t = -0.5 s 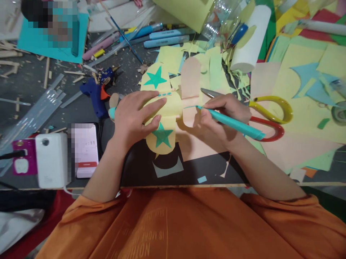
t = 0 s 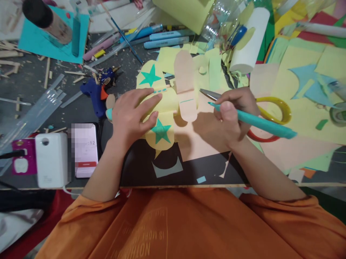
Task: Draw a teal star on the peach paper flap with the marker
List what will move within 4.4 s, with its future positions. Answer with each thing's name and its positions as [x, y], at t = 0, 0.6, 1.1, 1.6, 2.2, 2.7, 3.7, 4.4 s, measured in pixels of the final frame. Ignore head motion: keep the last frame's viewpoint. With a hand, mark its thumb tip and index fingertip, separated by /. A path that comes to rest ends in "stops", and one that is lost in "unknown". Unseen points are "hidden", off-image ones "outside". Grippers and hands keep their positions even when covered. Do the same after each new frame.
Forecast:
teal marker: [252, 119] [222, 116] [218, 120] [213, 124] [221, 125] [212, 111] [214, 119] [210, 124]
right hand: [220, 105]/[212, 111] [202, 106]/[198, 107] unknown

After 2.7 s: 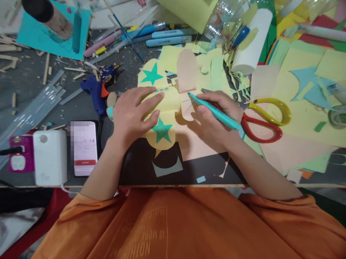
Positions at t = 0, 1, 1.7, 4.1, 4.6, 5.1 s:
teal marker: [214, 111] [216, 119] [211, 124] hidden [211, 120] [221, 122]
right hand: [199, 107]/[193, 102] [192, 116]/[190, 117] [191, 118]/[189, 119] unknown

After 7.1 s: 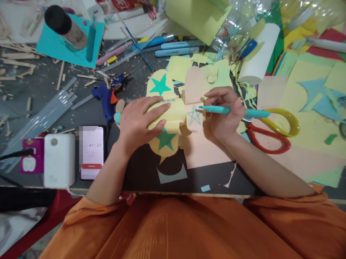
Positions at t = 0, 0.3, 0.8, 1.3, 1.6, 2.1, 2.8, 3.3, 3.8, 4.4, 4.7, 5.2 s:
teal marker: [234, 111] [242, 108] [240, 106] [236, 113] [240, 108] [240, 107] [237, 111] [232, 113] [232, 111] [234, 111] [235, 110] [275, 99]
right hand: [239, 97]/[205, 102] [222, 94]/[209, 106] [211, 94]/[217, 113] [208, 102]/[211, 120] [212, 96]/[214, 113] [207, 98]/[214, 115] [206, 101]/[212, 113] [197, 107]/[207, 117] [200, 106]/[209, 117] [200, 104]/[210, 116] [201, 103]/[212, 116] [243, 82]/[231, 103]

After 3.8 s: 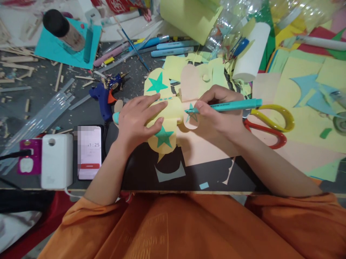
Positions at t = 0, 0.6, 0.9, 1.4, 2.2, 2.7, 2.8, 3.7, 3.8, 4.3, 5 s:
teal marker: [225, 106] [227, 106] [227, 105] [264, 92] [224, 126] [224, 126] [224, 126] [225, 127] [223, 127] [227, 127] [222, 125]
right hand: [194, 102]/[204, 113] [194, 100]/[205, 113] [194, 99]/[207, 112] [233, 77]/[224, 99] [203, 119]/[204, 118] [203, 119]/[203, 119] [202, 119]/[203, 119] [202, 118]/[203, 118] [203, 118]/[203, 118] [205, 119]/[205, 118] [197, 120]/[197, 119]

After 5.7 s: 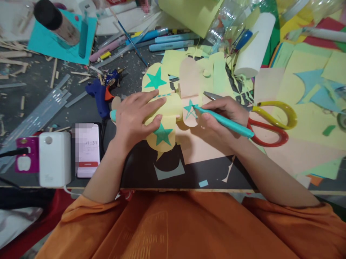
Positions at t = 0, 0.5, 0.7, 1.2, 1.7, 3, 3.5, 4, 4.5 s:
teal marker: [224, 120] [224, 122] [222, 123] [223, 124] [223, 125] [220, 127] [227, 125] [225, 126] [238, 119]
right hand: [199, 117]/[199, 116] [200, 117]/[199, 117] [199, 118]/[197, 118] [200, 118]/[199, 118] [200, 119]/[198, 119] [197, 121]/[195, 122] [204, 117]/[203, 118] [202, 118]/[200, 120] [216, 112]/[211, 109]

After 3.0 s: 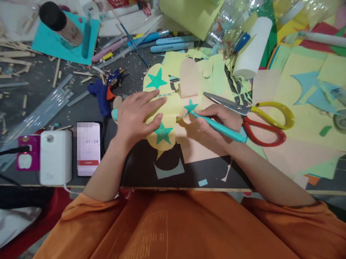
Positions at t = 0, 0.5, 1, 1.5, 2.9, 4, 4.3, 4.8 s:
teal marker: [219, 126] [225, 124] [224, 125] [236, 118] [233, 91] [234, 96] stops
right hand: [197, 121]/[195, 121] [204, 116]/[202, 117] [202, 117]/[200, 119] [215, 111]/[211, 109] [193, 92]/[208, 102] [193, 96]/[208, 106] [192, 97]/[209, 107] [195, 96]/[209, 105]

